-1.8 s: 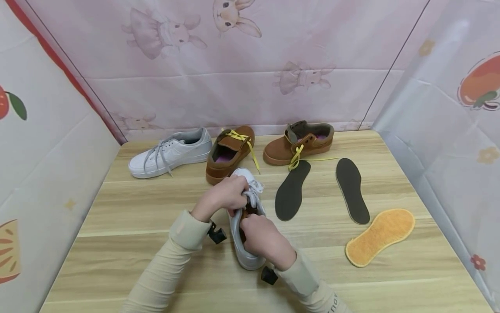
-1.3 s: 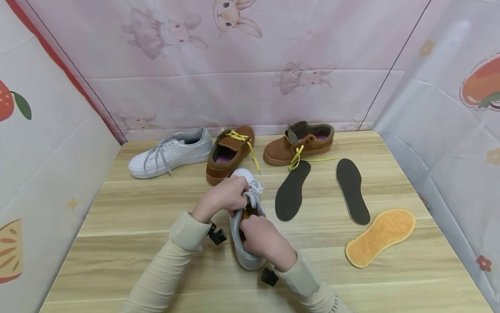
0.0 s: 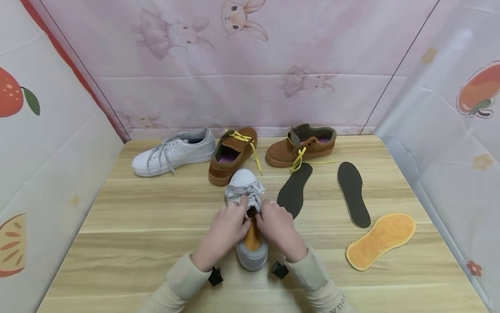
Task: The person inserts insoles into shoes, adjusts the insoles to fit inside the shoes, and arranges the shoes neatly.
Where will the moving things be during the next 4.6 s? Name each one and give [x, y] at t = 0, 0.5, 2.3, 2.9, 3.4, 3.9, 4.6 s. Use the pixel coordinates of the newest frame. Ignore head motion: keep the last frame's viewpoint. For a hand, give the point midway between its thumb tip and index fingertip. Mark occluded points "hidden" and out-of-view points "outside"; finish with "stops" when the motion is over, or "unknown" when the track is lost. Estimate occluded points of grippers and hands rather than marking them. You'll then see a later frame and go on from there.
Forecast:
white sneaker: [249, 220] [249, 220] [240, 221] [216, 214] [191, 212] [176, 219] [171, 214]
orange insole: [252, 235] [251, 235] [238, 238] [212, 228] [186, 229] [170, 231] [165, 221]
right hand: [257, 214] [258, 215] [250, 221] [226, 211] [202, 213] [185, 220] [177, 214]

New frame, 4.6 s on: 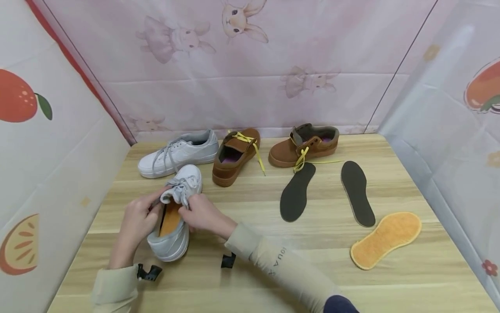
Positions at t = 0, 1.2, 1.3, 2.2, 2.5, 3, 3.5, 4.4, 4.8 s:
white sneaker: [180, 154] [180, 154] [180, 154] [180, 154] [180, 154] [180, 154] [180, 154] [191, 152] [190, 151]
left hand: [162, 195] [166, 196] [165, 196] [167, 199] [165, 199] [172, 172] [187, 152] stops
right hand: [181, 213] [186, 211] [186, 211] [186, 210] [190, 199] [206, 178] [218, 163] stops

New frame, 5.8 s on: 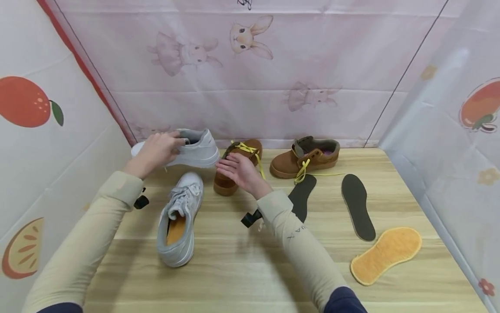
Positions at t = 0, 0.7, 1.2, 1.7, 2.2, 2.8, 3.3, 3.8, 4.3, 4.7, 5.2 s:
white sneaker: [181, 151] [189, 152] [206, 160] [242, 175] [252, 202] [258, 239] [258, 240] [252, 223] [253, 221] stops
left hand: [180, 149] [182, 148] [194, 156] [219, 176] [238, 207] [247, 249] [245, 244] [241, 224] [240, 216] stops
right hand: [227, 154] [228, 159] [239, 175] [258, 197] [265, 194] [260, 232] [267, 241] [261, 221] [258, 216] stops

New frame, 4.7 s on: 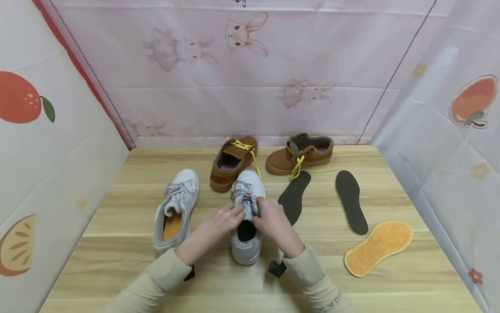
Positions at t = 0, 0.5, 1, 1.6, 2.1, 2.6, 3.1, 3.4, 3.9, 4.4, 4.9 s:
left hand: [235, 214] [237, 214] [236, 215] [236, 216] [237, 217] [238, 217] [245, 212] [247, 209] [244, 204] [243, 204] [241, 200]
right hand: [253, 213] [255, 213] [254, 212] [283, 208] [331, 213] [367, 222] [381, 237] [374, 240] [376, 241] [375, 239] [373, 235]

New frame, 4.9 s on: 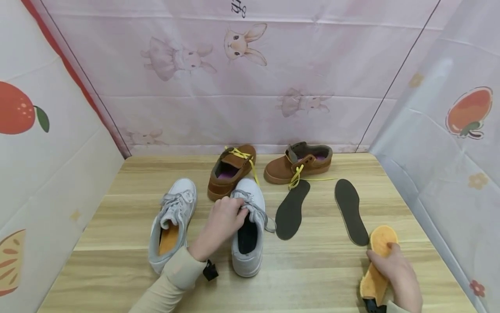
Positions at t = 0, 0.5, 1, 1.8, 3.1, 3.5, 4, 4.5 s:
orange insole: [379, 263] [380, 263] [380, 263] [353, 243] [291, 263] [272, 266] [263, 271] [256, 277]
right hand: [374, 245] [376, 244] [376, 244] [347, 223] [268, 249] [252, 257] [242, 250] [243, 251]

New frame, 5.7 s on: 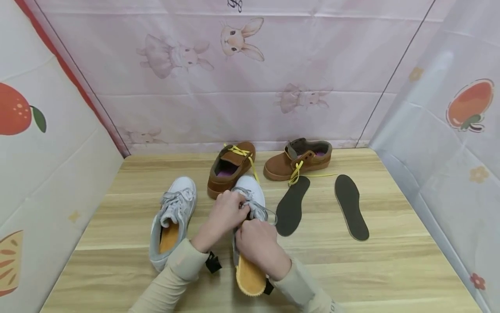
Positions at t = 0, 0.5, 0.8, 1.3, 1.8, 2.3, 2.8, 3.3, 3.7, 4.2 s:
orange insole: [249, 263] [250, 256] [248, 250] [245, 240] [241, 252] [246, 231] [245, 224] [243, 229] [242, 233] [242, 233]
right hand: [241, 233] [238, 239] [239, 248] [237, 241] [237, 233] [236, 254] [240, 242] [239, 233] [241, 241] [244, 243]

